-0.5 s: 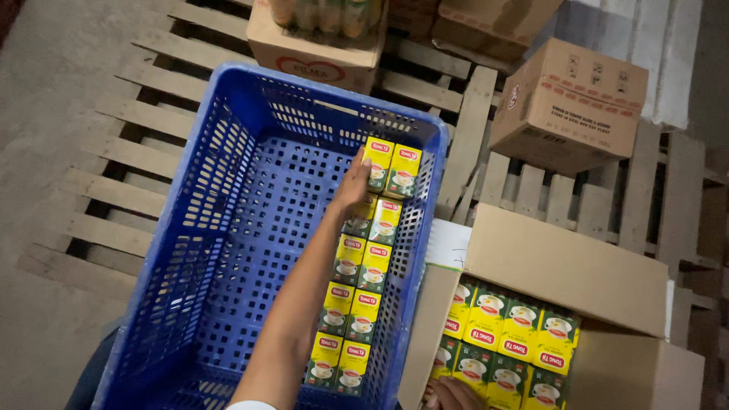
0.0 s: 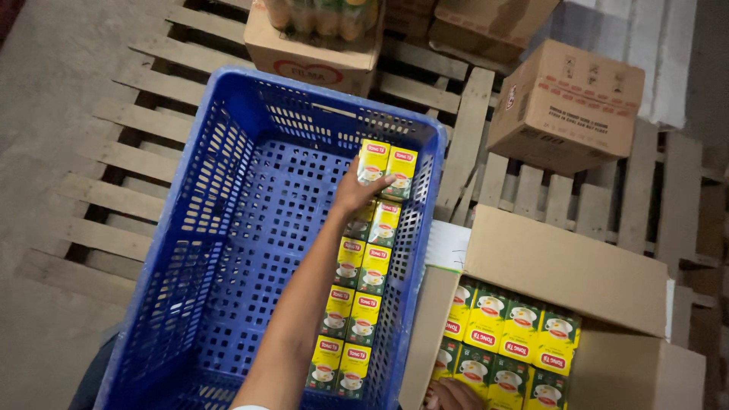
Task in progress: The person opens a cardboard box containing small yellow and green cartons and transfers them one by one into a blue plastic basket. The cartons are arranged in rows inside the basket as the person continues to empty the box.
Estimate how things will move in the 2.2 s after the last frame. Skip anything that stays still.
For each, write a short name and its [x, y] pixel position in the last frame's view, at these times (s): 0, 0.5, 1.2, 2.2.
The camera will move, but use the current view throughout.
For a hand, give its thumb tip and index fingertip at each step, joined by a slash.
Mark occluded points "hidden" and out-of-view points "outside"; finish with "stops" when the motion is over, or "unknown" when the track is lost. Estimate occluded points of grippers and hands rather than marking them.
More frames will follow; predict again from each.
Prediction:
left hand: [392, 178]/[375, 160] [393, 179]/[380, 166] [373, 155]/[366, 141] [334, 163]/[338, 171]

